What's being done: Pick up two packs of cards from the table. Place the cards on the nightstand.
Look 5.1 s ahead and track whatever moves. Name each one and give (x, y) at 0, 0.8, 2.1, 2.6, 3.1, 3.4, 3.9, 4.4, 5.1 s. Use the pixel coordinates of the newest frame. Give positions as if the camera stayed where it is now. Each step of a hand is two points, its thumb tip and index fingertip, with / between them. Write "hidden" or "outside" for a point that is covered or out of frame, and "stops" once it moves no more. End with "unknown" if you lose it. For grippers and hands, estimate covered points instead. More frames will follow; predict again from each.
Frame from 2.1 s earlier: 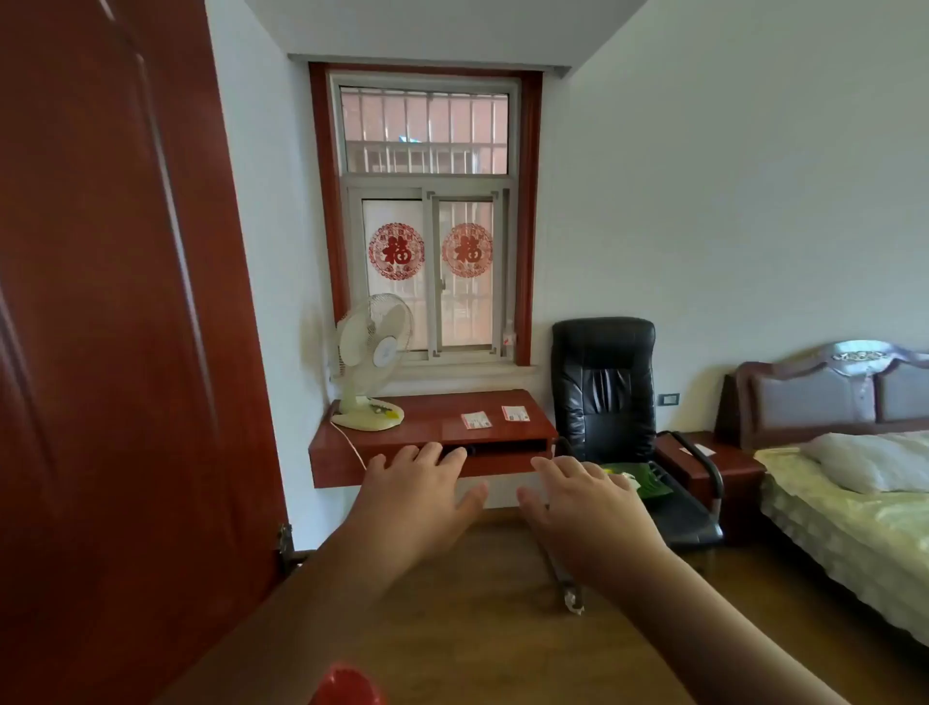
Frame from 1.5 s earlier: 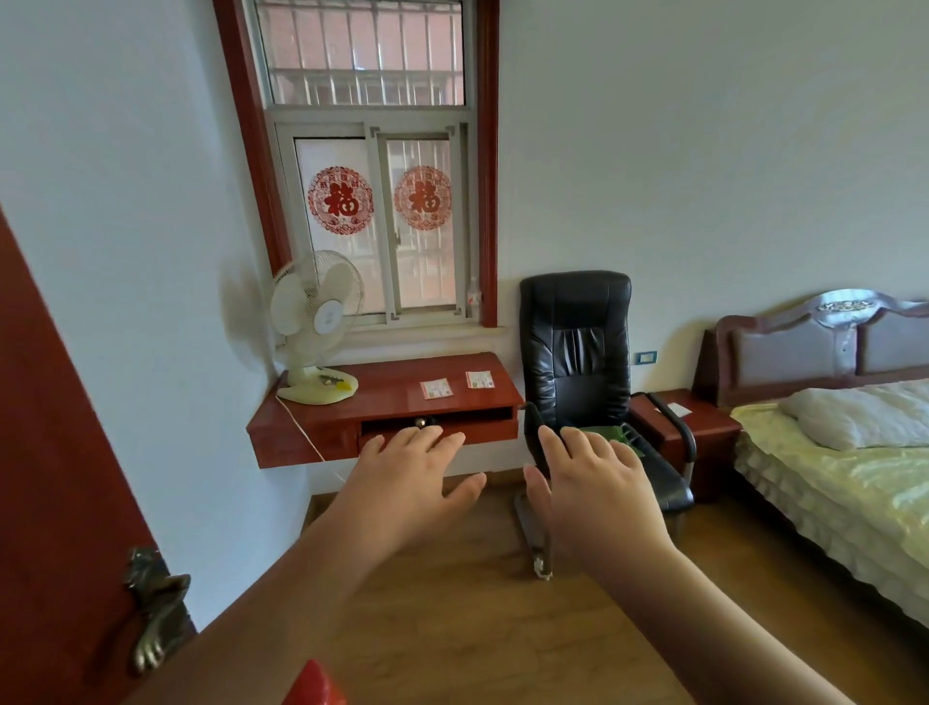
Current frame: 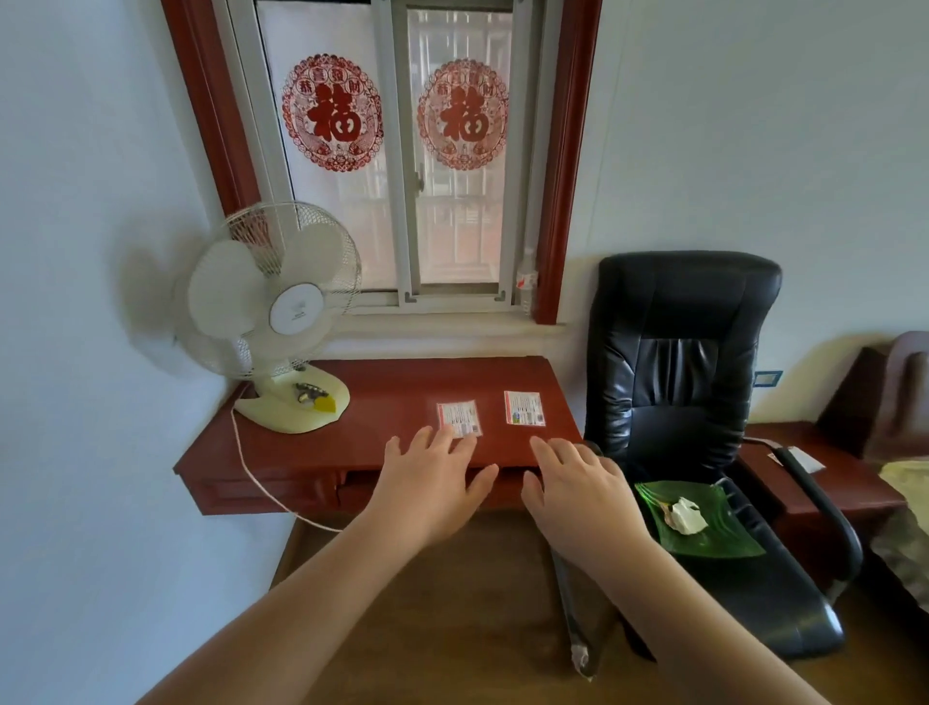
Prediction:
red and white card pack: (459, 419) (459, 419) (461, 421) (460, 425) (465, 417) (462, 397) (455, 386) (509, 409) (746, 535)
red and white card pack: (524, 408) (524, 408) (524, 413) (522, 415) (525, 405) (516, 391) (520, 398) (577, 436) (868, 640)
left hand: (495, 463)/(474, 424) (480, 380)/(471, 367) (468, 419)/(433, 411) (466, 422)/(434, 425) (461, 417)/(458, 413) (458, 398)/(461, 390) (447, 382)/(455, 377) (501, 398)/(511, 399) (739, 515)/(750, 527)
right hand: (521, 467)/(532, 433) (509, 380)/(509, 364) (519, 404)/(548, 408) (513, 409)/(546, 413) (522, 398)/(526, 399) (518, 384)/(518, 386) (525, 390)/(522, 394) (586, 426)/(584, 428) (897, 636)/(888, 632)

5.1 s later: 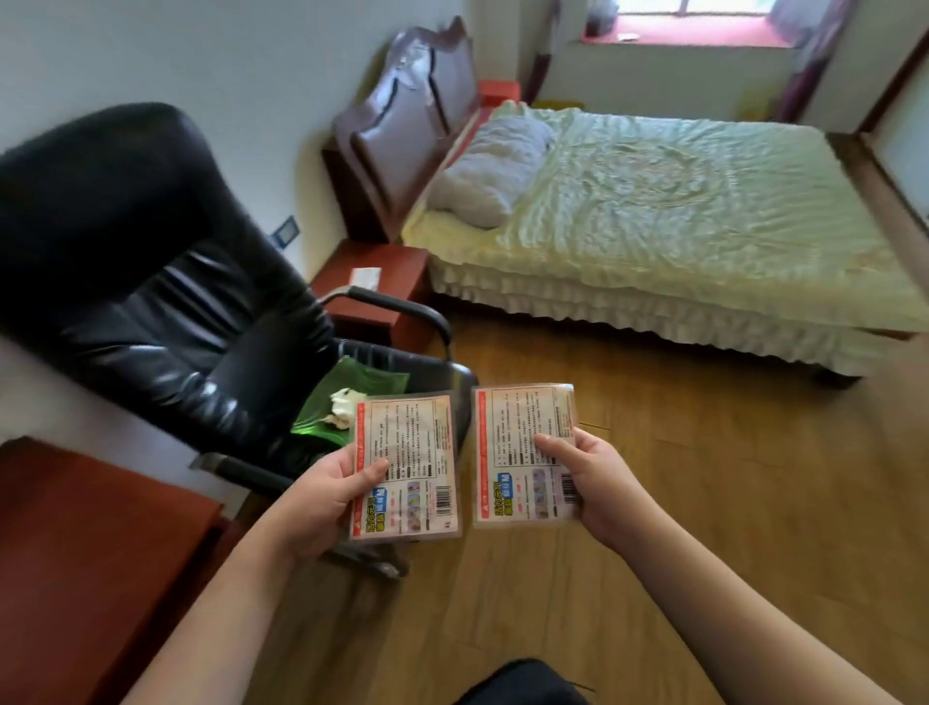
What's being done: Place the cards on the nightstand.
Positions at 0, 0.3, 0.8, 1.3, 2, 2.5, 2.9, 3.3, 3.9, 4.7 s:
red and white card pack: (405, 467) (487, 421) (494, 325) (515, 262) (526, 203) (457, 186) (423, 181) (388, 178) (356, 212) (337, 260)
red and white card pack: (525, 454) (598, 422) (582, 327) (586, 264) (584, 204) (503, 174) (461, 164) (418, 161) (378, 193) (364, 261)
left hand: (386, 465)/(400, 452) (475, 416)/(483, 407) (483, 315)/(489, 315) (507, 253)/(510, 257) (517, 198)/(521, 197) (448, 182)/(451, 181) (415, 179)/(415, 177) (383, 176)/(378, 175) (350, 213)/(345, 211) (332, 264)/(326, 260)
right hand: (536, 437)/(527, 433) (612, 408)/(601, 406) (591, 316)/(586, 316) (594, 252)/(590, 255) (590, 194)/(582, 198) (505, 166)/(500, 170) (461, 158)/(458, 161) (416, 152)/(413, 159) (376, 187)/(374, 193) (362, 261)/(366, 264)

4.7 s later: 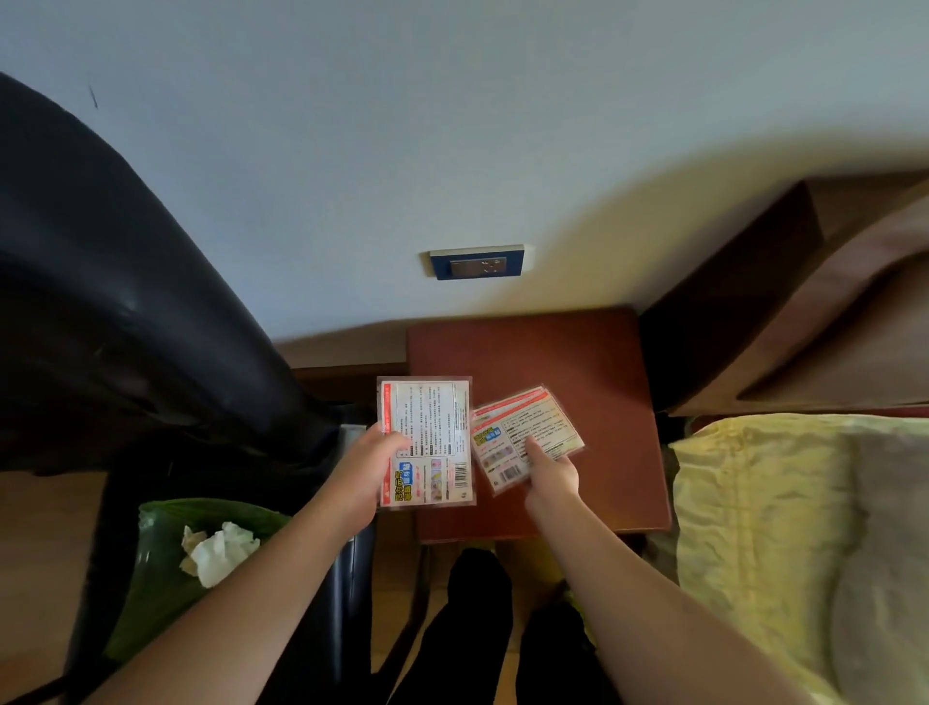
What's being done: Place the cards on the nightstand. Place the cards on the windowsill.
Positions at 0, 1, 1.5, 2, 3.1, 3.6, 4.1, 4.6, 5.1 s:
red and white card pack: (427, 442) (415, 441) (412, 444) (411, 449) (565, 597) outside outside hidden hidden
red and white card pack: (528, 440) (518, 420) (521, 422) (524, 425) (772, 618) outside outside hidden hidden
red and white card pack: (508, 406) (508, 406) (495, 427) (495, 431) (754, 618) hidden hidden hidden hidden
left hand: (409, 438)/(412, 420) (399, 444)/(410, 427) (396, 446)/(404, 423) (395, 450)/(403, 427) (533, 597)/(556, 550) outside outside unknown
right hand: (521, 441)/(525, 444) (510, 420)/(506, 445) (510, 426)/(522, 442) (514, 432)/(528, 448) (798, 624)/(765, 588) outside outside unknown

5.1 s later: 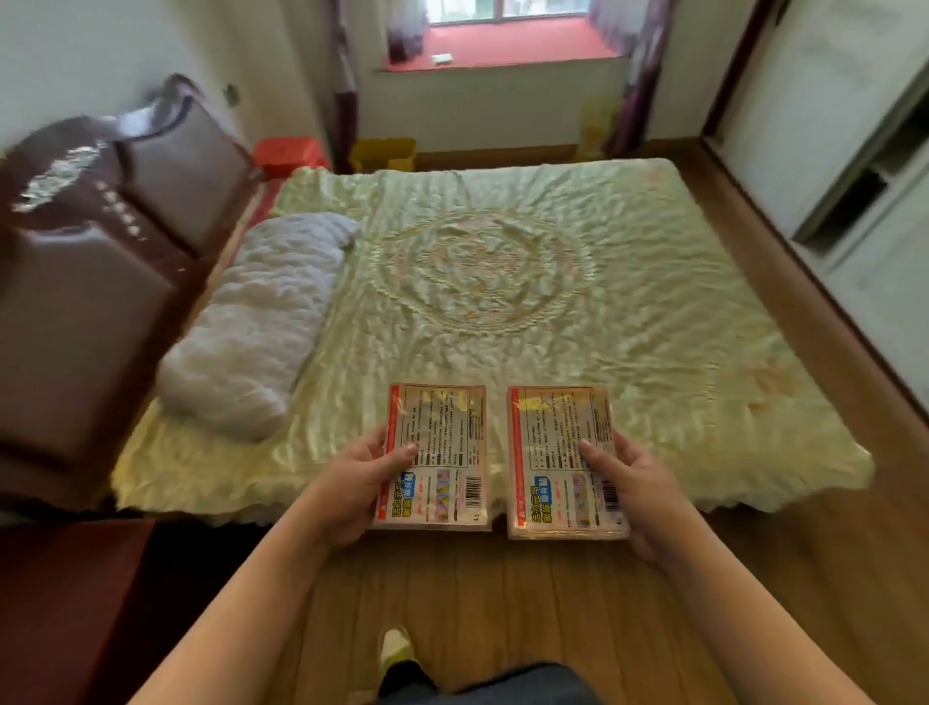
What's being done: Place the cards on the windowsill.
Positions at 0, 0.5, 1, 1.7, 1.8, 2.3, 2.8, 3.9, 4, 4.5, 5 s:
red and white card pack: (434, 456) (686, 413) (894, 421) outside outside outside outside outside outside outside outside
red and white card pack: (565, 462) (807, 478) outside outside outside outside outside outside outside outside outside
left hand: (415, 453)/(425, 431) (671, 400)/(678, 389) (881, 393)/(900, 394) outside outside outside outside outside outside outside outside
right hand: (580, 448)/(569, 438) (835, 476)/(819, 461) outside outside outside outside outside outside outside outside outside

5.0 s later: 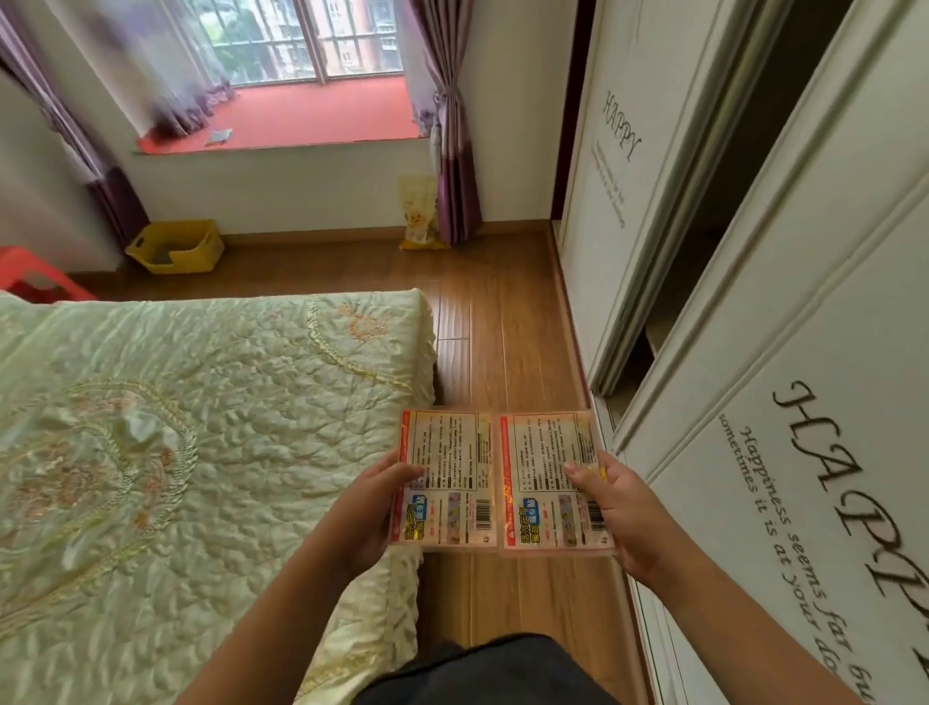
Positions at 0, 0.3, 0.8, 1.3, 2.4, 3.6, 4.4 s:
red and white card pack: (446, 480) (438, 413) (398, 299) (433, 226) (392, 136) (359, 93) (263, 77)
red and white card pack: (556, 481) (533, 408) (478, 296) (500, 226) (441, 128) (400, 80) (306, 66)
left hand: (421, 472)/(435, 452) (415, 407)/(428, 391) (381, 294)/(392, 283) (417, 221)/(426, 217) (381, 131)/(389, 132) (348, 89)/(353, 92) (253, 75)/(256, 74)
right hand: (566, 467)/(556, 456) (541, 395)/(533, 389) (486, 284)/(482, 281) (506, 217)/(500, 216) (444, 123)/(440, 120) (402, 73)/(398, 75) (307, 60)/(302, 60)

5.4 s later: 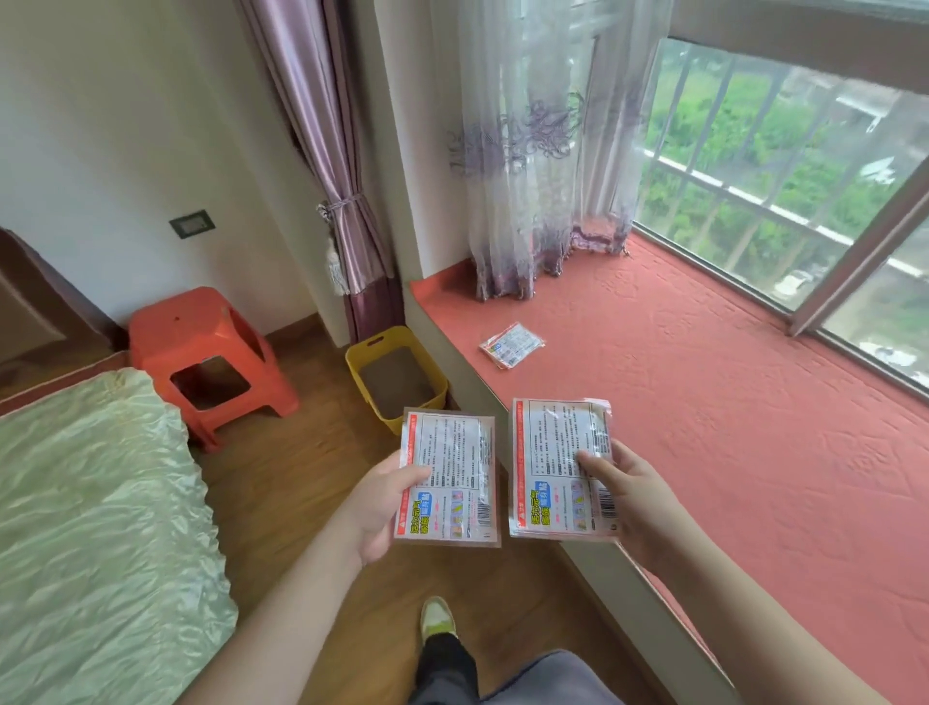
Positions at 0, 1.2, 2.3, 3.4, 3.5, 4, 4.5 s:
red and white card pack: (449, 477) (446, 279) (506, 281) (509, 340) stops
red and white card pack: (563, 468) (505, 288) (526, 298) (512, 342) stops
left hand: (432, 463)/(440, 450) (438, 269)/(448, 266) (518, 273)/(523, 286) (499, 326)/(506, 328) stops
right hand: (577, 453)/(566, 441) (517, 280)/(513, 275) (535, 299)/(537, 294) (528, 347)/(533, 350) (528, 348)/(534, 351) stops

